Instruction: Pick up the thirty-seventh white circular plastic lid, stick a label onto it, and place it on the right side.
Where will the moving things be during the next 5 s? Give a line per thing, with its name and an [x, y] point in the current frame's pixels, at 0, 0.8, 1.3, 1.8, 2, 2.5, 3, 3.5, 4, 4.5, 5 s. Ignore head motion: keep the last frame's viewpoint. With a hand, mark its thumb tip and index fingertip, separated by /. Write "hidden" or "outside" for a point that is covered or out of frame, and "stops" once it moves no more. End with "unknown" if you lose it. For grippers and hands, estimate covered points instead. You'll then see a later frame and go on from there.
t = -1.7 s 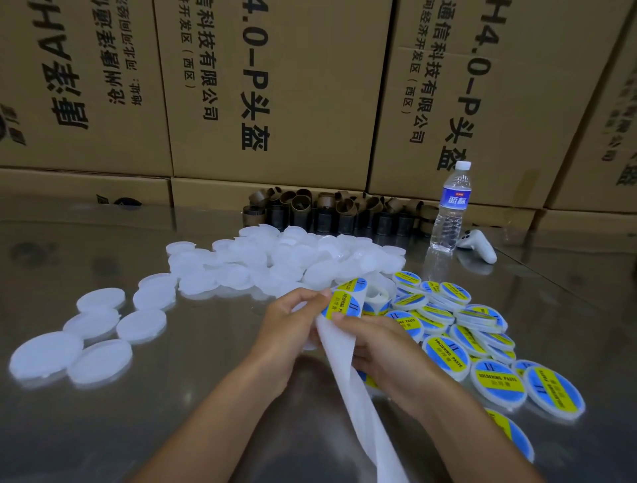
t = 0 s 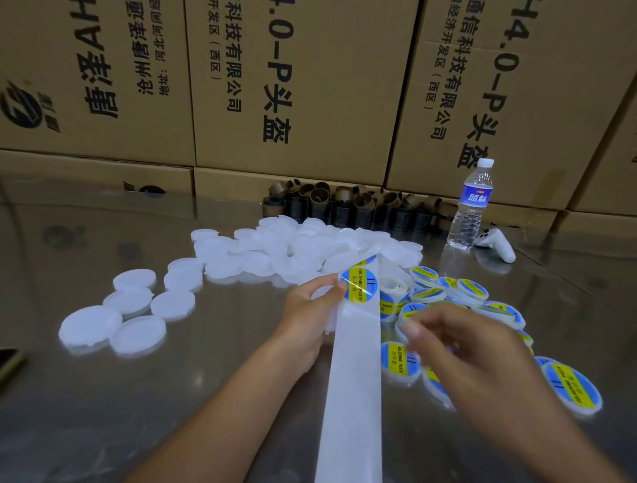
white round plastic lid: hidden [335, 315] [336, 326] [329, 317] [327, 315] [340, 304] [351, 320] [354, 326] [355, 325] [357, 323] [360, 315]
round blue and yellow label: hidden [366, 303] [366, 311] [416, 296] [382, 266] [385, 266] [361, 317] [359, 325] [357, 325] [358, 322] [360, 315]
round blue and yellow label: hidden [378, 274] [372, 280] [364, 281] [361, 283] [362, 321] stops
long white label backing strip: hidden [357, 394] [360, 399] [361, 397] [361, 398] [366, 416] stops

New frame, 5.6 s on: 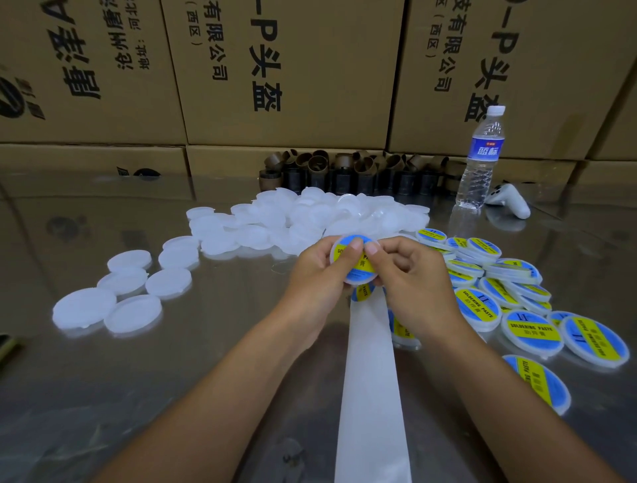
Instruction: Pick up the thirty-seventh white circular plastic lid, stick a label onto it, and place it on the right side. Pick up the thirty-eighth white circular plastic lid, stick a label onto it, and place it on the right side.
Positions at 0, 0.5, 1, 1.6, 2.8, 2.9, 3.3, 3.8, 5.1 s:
white round plastic lid: [355, 260] [366, 248] [358, 246] [464, 249] [468, 264] stops
round blue and yellow label: [355, 259] [366, 247] [358, 245] [464, 247] [468, 262] stops
white round plastic lid: hidden hidden hidden hidden [320, 249] [318, 244] [343, 230] [342, 252] [346, 255]
left hand: [358, 239]/[369, 241] [365, 254]/[373, 251] [358, 256]/[368, 248] [333, 257]/[340, 245] [326, 248]/[315, 235] [326, 245]/[313, 220] [368, 230]/[353, 207] [325, 223]/[365, 243] [346, 231]/[364, 240]
right hand: [364, 241]/[360, 253] [368, 245]/[376, 233] [362, 253]/[367, 231] [466, 249]/[483, 239] [406, 239]/[403, 228] [404, 241]/[402, 230] [383, 252]/[377, 229] [368, 245]/[360, 237] [356, 252]/[354, 256]

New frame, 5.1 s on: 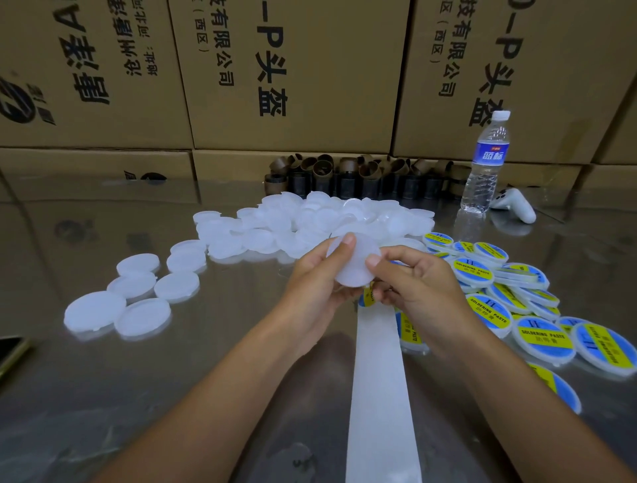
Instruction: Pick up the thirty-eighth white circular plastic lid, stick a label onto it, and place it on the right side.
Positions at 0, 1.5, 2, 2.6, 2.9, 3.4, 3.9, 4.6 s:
white round plastic lid: [353, 260] [333, 281] [333, 279] [333, 277] [332, 276] [330, 280] [315, 274] [352, 279]
round blue and yellow label: [367, 296] [373, 275] [373, 276] [371, 274] [370, 273] [375, 284] [390, 227] [367, 275]
long white label backing strip: [380, 386] [386, 374] [375, 367] [372, 364] [373, 365] [374, 366] [372, 366] [378, 387]
left hand: [354, 236]/[371, 245] [359, 275]/[354, 261] [356, 276]/[357, 249] [355, 275]/[359, 244] [355, 271]/[363, 249] [352, 267]/[359, 256] [334, 254]/[338, 255] [348, 243]/[381, 256]
right hand: [363, 257]/[362, 261] [378, 268]/[377, 253] [372, 270]/[366, 244] [369, 267]/[366, 245] [366, 269]/[366, 249] [348, 284]/[361, 285] [389, 242]/[395, 226] [368, 256]/[353, 257]

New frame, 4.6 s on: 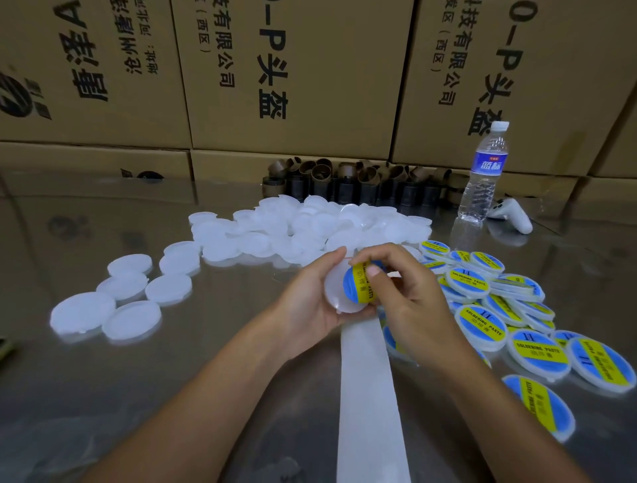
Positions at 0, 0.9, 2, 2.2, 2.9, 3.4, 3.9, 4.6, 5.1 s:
round blue and yellow label: [362, 284] [353, 299] [354, 295] [350, 295] [346, 303] stops
left hand: [345, 250]/[378, 265] [321, 237]/[391, 276] [324, 239]/[380, 282] [338, 241]/[379, 284] [353, 255]/[370, 292] [350, 253]/[378, 289] [350, 252]/[383, 286] [366, 278]/[367, 293] [362, 279]/[368, 285]
right hand: [364, 265]/[348, 266] [351, 288]/[331, 284] [344, 291]/[333, 283] [350, 288]/[331, 283] [355, 292]/[331, 290] [354, 292]/[332, 288] [355, 293]/[336, 290] stops

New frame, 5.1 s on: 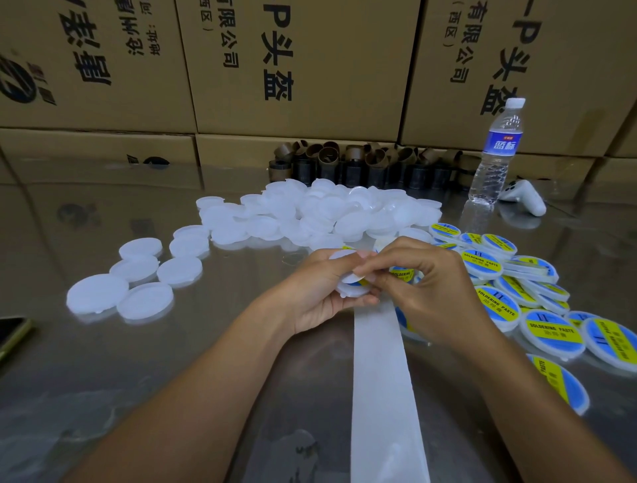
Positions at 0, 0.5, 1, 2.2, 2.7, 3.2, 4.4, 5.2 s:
white round plastic lid: [350, 274] [352, 275] [350, 274] [349, 269] [347, 264] [342, 259] [359, 277] [365, 282]
round blue and yellow label: [356, 279] [358, 281] [356, 280] [363, 280] [365, 282] [365, 284] [371, 280] [370, 280]
left hand: [373, 260]/[379, 265] [372, 265]/[388, 271] [368, 264]/[381, 273] [356, 243]/[370, 255] [357, 236]/[366, 249] [348, 228]/[353, 239] [361, 243]/[389, 272] [368, 251]/[391, 271]

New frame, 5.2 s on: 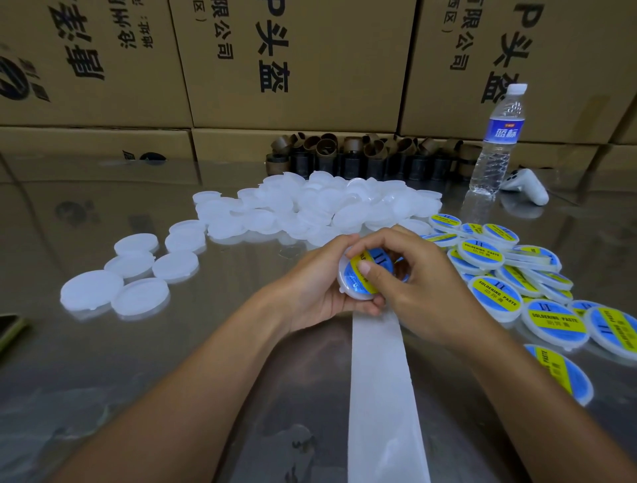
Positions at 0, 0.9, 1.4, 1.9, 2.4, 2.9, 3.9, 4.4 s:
white round plastic lid: [362, 274] [367, 277] [369, 275] [369, 280] [368, 263] [376, 248] [372, 249] [368, 242]
round blue and yellow label: [367, 272] [370, 276] [372, 275] [371, 280] [369, 262] [376, 247] [372, 248] [368, 241]
left hand: [365, 242]/[389, 262] [349, 212]/[393, 279] [351, 212]/[392, 285] [356, 214]/[394, 280] [351, 201]/[405, 262] [378, 225]/[406, 239] [364, 222]/[365, 249] [357, 216]/[356, 246]
right hand: [356, 264]/[342, 256] [355, 270]/[351, 217] [355, 270]/[384, 213] [348, 274]/[368, 244] [356, 248]/[366, 242] [385, 223]/[360, 230] [376, 234]/[367, 245] [363, 243]/[365, 244]

